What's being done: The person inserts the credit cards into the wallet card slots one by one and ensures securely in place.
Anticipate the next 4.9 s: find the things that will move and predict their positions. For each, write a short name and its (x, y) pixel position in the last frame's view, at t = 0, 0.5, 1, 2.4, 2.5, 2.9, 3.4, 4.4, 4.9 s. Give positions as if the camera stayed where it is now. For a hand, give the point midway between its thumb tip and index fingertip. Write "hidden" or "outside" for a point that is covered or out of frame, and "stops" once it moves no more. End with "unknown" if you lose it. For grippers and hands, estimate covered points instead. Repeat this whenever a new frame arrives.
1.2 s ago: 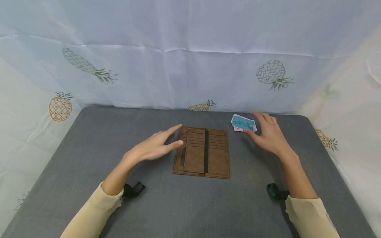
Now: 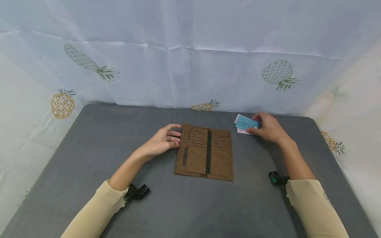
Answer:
blue card: (247, 123) (248, 124) (238, 120) (224, 138) (224, 138) (223, 140) (221, 145) (220, 148) (221, 150)
right hand: (252, 126) (254, 121) (247, 118) (230, 131) (229, 132) (228, 135) (225, 143) (224, 148) (225, 151)

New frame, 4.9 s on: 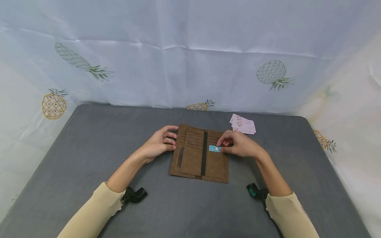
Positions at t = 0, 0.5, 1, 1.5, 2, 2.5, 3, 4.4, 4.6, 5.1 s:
pink card: (243, 127) (243, 127) (243, 127) (243, 127) (242, 126) (244, 126) (245, 128) (226, 124) (216, 125) (203, 134)
right hand: (220, 150) (220, 150) (220, 150) (221, 150) (241, 130) (249, 129) (251, 133) (233, 119) (224, 120) (209, 126)

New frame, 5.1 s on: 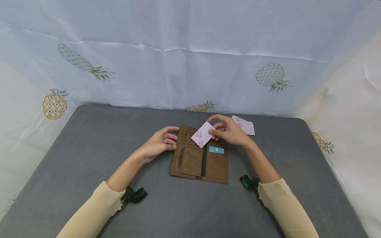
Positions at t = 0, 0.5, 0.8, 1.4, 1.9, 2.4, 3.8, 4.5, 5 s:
pink card: (204, 134) (198, 138) (196, 141) (194, 143) (194, 147) stops
pink card: (245, 128) (245, 128) (245, 128) (245, 128) (245, 128) (245, 128) (239, 124) (222, 136) (219, 136)
right hand: (209, 127) (201, 132) (196, 136) (198, 143) (198, 148) (208, 138) (250, 123) (226, 127) (222, 129)

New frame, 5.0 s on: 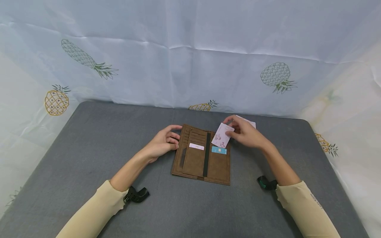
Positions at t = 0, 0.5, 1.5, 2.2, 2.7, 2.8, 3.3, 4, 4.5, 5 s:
pink card: (223, 136) (221, 138) (219, 146) stops
pink card: hidden (245, 125) (245, 125) (245, 125) (245, 125) (244, 126) (245, 124) (244, 120) (236, 116) (215, 123)
right hand: (225, 129) (224, 133) (221, 146) (224, 144) (244, 128) (247, 126) (250, 126) (253, 120) (244, 111) (220, 113)

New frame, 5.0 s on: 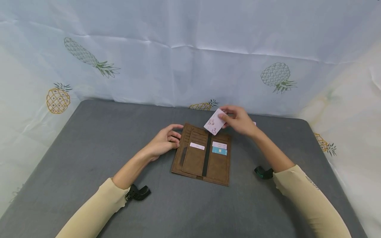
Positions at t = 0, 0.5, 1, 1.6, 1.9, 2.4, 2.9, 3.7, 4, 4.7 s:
pink card: (215, 122) (204, 131) (201, 133) (200, 138) (199, 138) (199, 139) stops
right hand: (220, 112) (205, 122) (202, 127) (199, 138) (198, 139) (199, 139) (225, 124) (245, 126) (247, 126) (249, 119)

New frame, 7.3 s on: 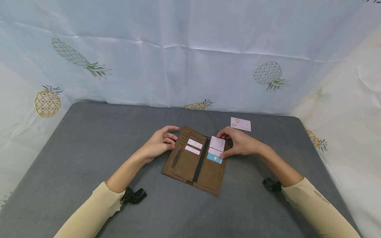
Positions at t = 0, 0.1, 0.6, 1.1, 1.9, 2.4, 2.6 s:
right hand: (219, 148) (219, 148) (219, 151) (219, 152) (226, 140) (237, 130) (225, 146)

